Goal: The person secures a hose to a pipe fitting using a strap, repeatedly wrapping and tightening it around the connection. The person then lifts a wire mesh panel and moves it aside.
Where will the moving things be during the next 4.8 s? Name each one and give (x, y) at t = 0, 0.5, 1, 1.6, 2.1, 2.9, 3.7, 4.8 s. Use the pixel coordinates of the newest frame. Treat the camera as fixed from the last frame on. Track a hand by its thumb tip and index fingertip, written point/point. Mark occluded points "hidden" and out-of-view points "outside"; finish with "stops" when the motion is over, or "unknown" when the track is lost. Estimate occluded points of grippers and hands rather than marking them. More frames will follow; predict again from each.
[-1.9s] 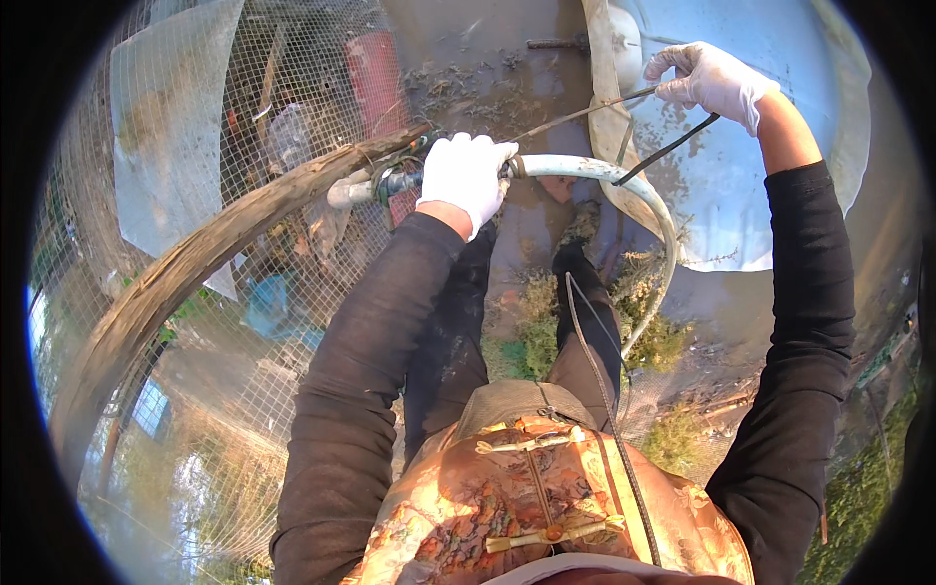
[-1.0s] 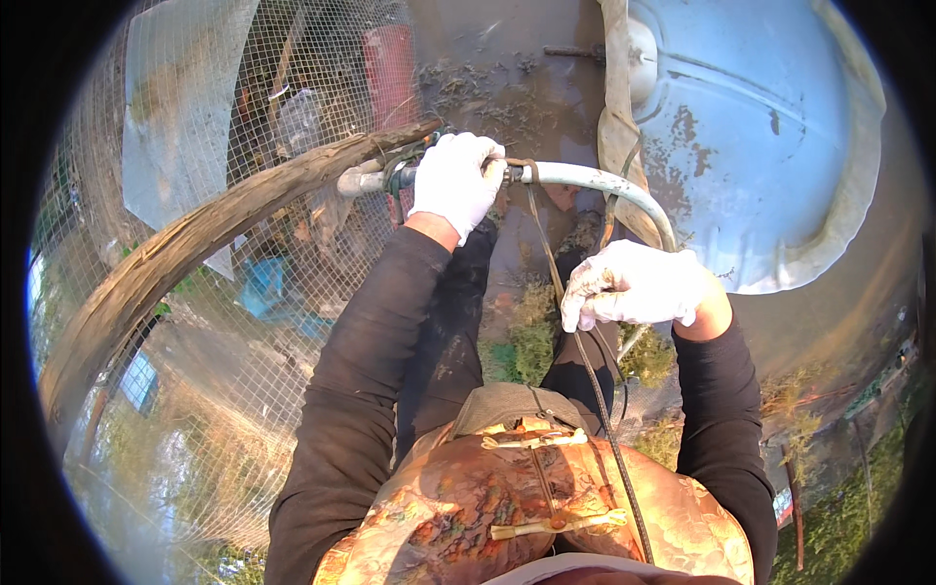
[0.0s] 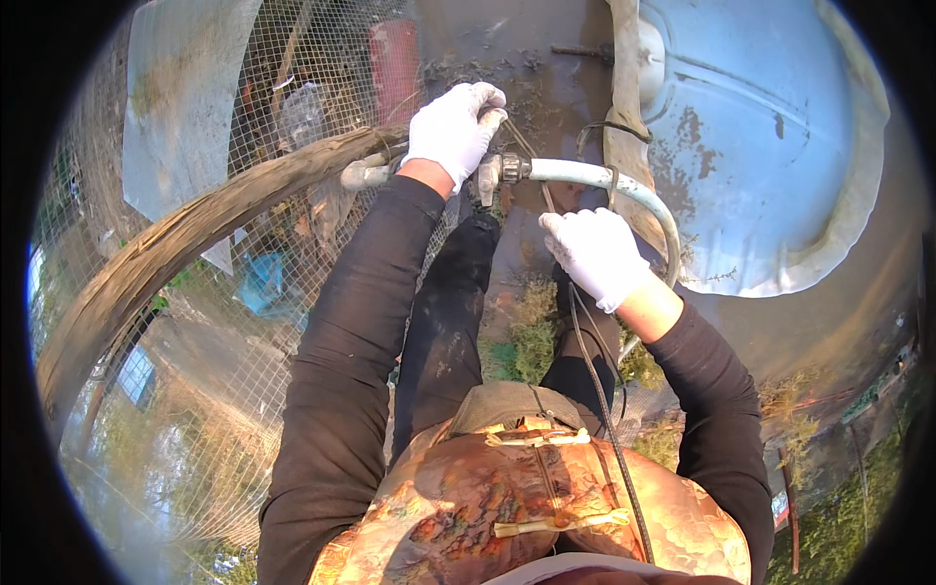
dark rubber strap: (538, 178) (532, 124) (624, 145) (623, 137) (610, 137) (605, 141) (610, 143) (595, 131)
white hose: (648, 199) (626, 207) (603, 185) (593, 168) (585, 183) (577, 181) (577, 188) (591, 178)
left hand: (497, 118)/(495, 103) (503, 170)/(495, 147) (508, 185)/(498, 151) (495, 169)/(489, 151) (492, 181)/(487, 162) (487, 184)/(490, 161) (488, 188)/(493, 164) (498, 158)/(496, 122)
right hand: (563, 239)/(554, 225) (590, 204)/(587, 173) (595, 193)/(598, 161) (578, 187)/(579, 163) (569, 217)/(571, 214) (567, 219)/(559, 207) (564, 229)/(556, 216) (567, 201)/(567, 176)

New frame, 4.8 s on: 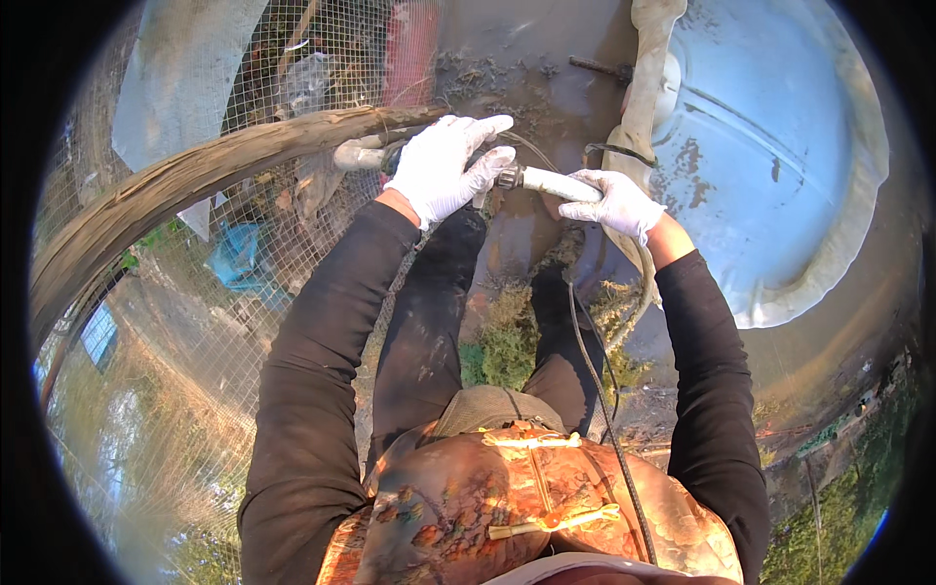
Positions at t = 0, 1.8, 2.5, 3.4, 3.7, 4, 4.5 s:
dark rubber strap: (607, 148) (548, 174) (539, 177) (538, 163) (541, 170) stops
white hose: (592, 193) (624, 221) stops
left hand: (504, 158)/(507, 122) (534, 216)/(542, 213) (541, 181)/(547, 169) (536, 172)/(536, 169) (535, 175)/(535, 173) (536, 177)/(532, 176) (530, 210)/(523, 211)
right hand: (563, 212)/(565, 187) (538, 115)/(520, 97) (541, 168)/(536, 163) (545, 173)/(545, 171) (551, 185)/(542, 177) (546, 181)/(545, 178) (579, 162)/(581, 154)

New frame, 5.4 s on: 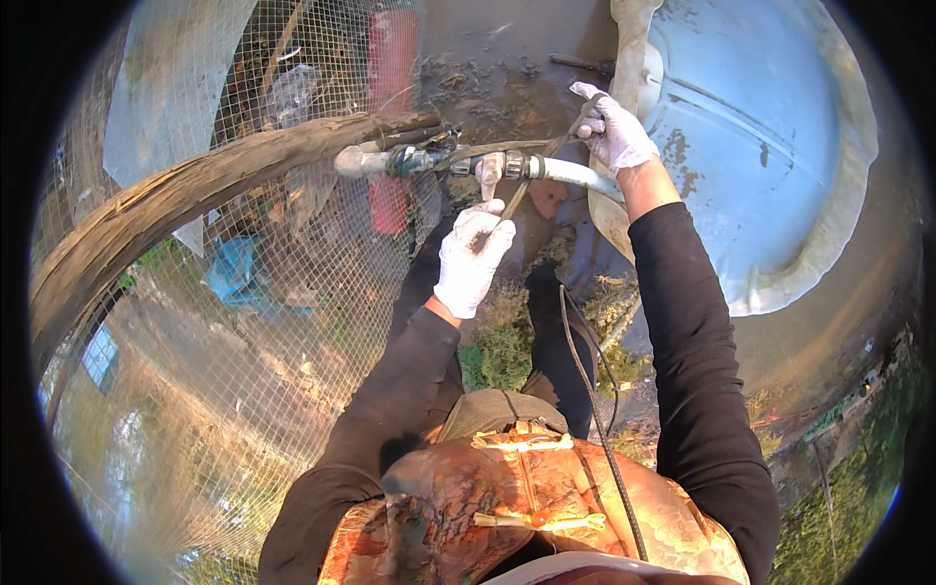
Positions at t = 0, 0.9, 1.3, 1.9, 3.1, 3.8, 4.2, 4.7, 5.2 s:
dark rubber strap: (544, 158) (498, 149) (519, 123) (547, 241) (534, 183) (536, 163) (596, 143) (572, 227) (573, 206)
left hand: (508, 229)/(503, 230) (455, 167)/(452, 154) (475, 190)/(456, 173) (502, 268)/(493, 269) (543, 227)/(543, 243) (508, 203)/(524, 240) (476, 155)/(491, 174) (495, 184)/(501, 228) (537, 248)/(532, 262)
right hand: (585, 96)/(573, 90) (522, 150)/(512, 129) (567, 108)/(555, 87) (620, 135)/(625, 136) (534, 71)/(516, 73) (539, 49)/(519, 58) (500, 178)/(507, 174) (477, 285)/(486, 273) (534, 215)/(503, 233)

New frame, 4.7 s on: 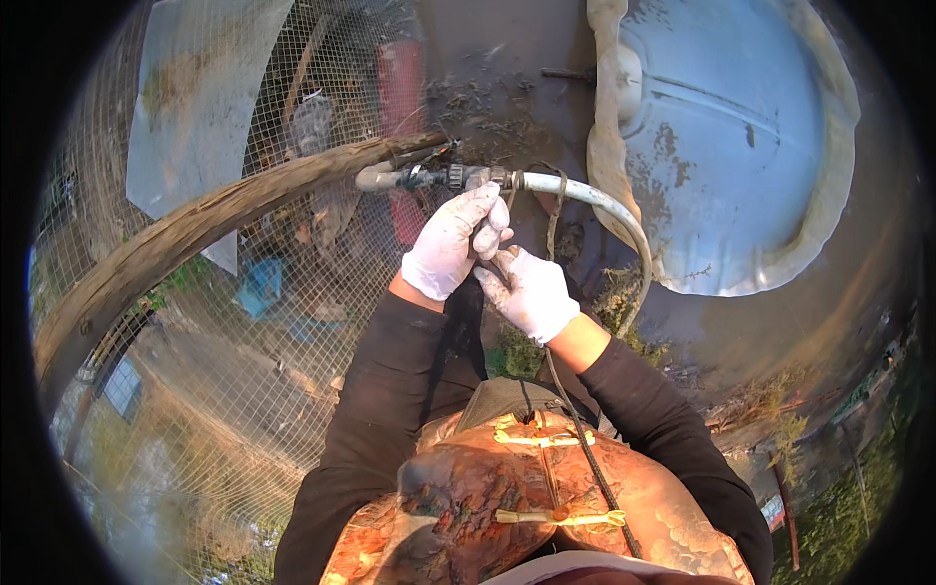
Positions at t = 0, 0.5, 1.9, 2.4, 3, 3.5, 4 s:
dark rubber strap: (554, 216) (555, 199) (569, 201) (541, 150) (527, 185) (527, 182) (523, 190)
left hand: (487, 188)/(495, 221) (526, 235)/(526, 249) (504, 210)/(508, 218) (508, 211)/(513, 228) (512, 213)/(517, 230) (514, 215)/(521, 225) (519, 245)/(503, 248)
right hand: (483, 271)/(490, 262) (524, 211)/(501, 228) (649, 183)/(653, 181) (622, 20)/(623, 13) (516, 163)/(532, 165) (502, 150)/(505, 166) (518, 106)/(512, 123)

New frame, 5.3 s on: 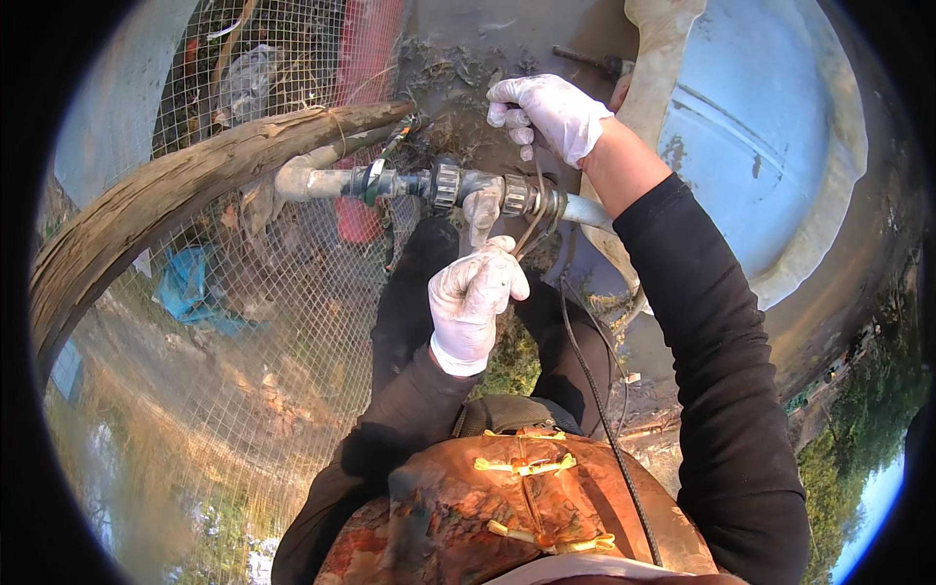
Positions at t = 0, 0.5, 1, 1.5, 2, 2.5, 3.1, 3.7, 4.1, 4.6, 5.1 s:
dark rubber strap: (546, 205) (542, 205) (541, 203) (544, 198) (547, 192) (545, 165) (543, 171) (566, 207) (571, 208) (578, 194) (587, 166)
left hand: (508, 267)/(506, 306) (452, 200)/(471, 189) (456, 157)/(472, 159) (456, 125)/(476, 142) (435, 139)/(455, 141) (455, 143)/(468, 153) (447, 209)/(467, 208) (515, 250)/(524, 234) (529, 171)/(529, 159) (535, 129)/(518, 129) (533, 132)/(521, 142)
right hand: (489, 92)/(496, 115) (467, 159)/(475, 174) (462, 174)/(472, 189) (466, 173)/(480, 179) (479, 137)/(489, 159) (546, 46)/(525, 43) (529, 37)/(504, 31) (622, 206)/(617, 201) (608, 251)/(611, 242) (657, 214)/(635, 205) (694, 107)/(680, 74)

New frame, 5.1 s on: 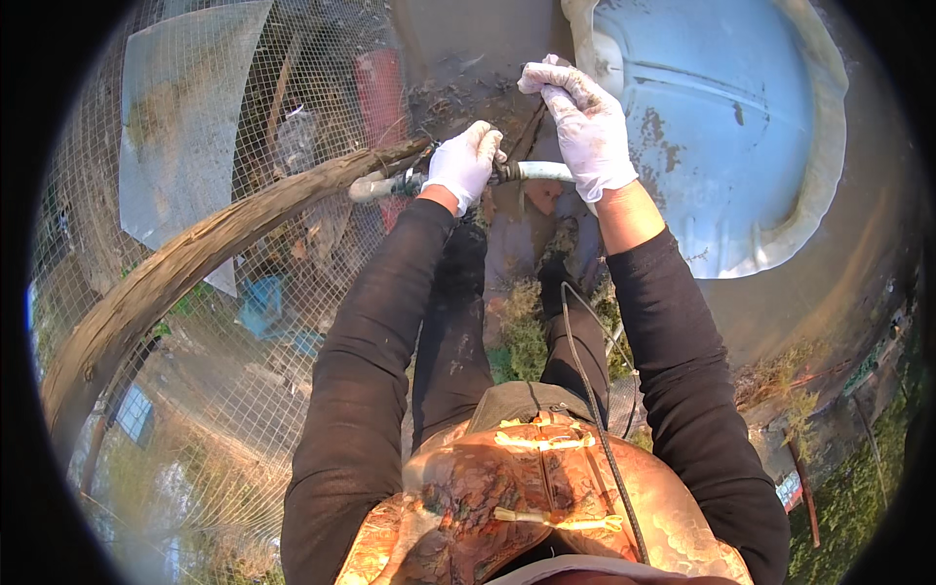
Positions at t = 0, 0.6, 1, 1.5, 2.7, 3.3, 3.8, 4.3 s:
dark rubber strap: (521, 146) (520, 197) (504, 186) (500, 187) (497, 184) (501, 183) (502, 181) (505, 170)
right hand: (545, 91)/(530, 77) (541, 221)/(528, 225) (497, 222)/(489, 235) (496, 223)/(489, 233) (518, 139)/(508, 135) (498, 146)/(499, 170) (498, 103)/(499, 116) (478, 86)/(482, 95)

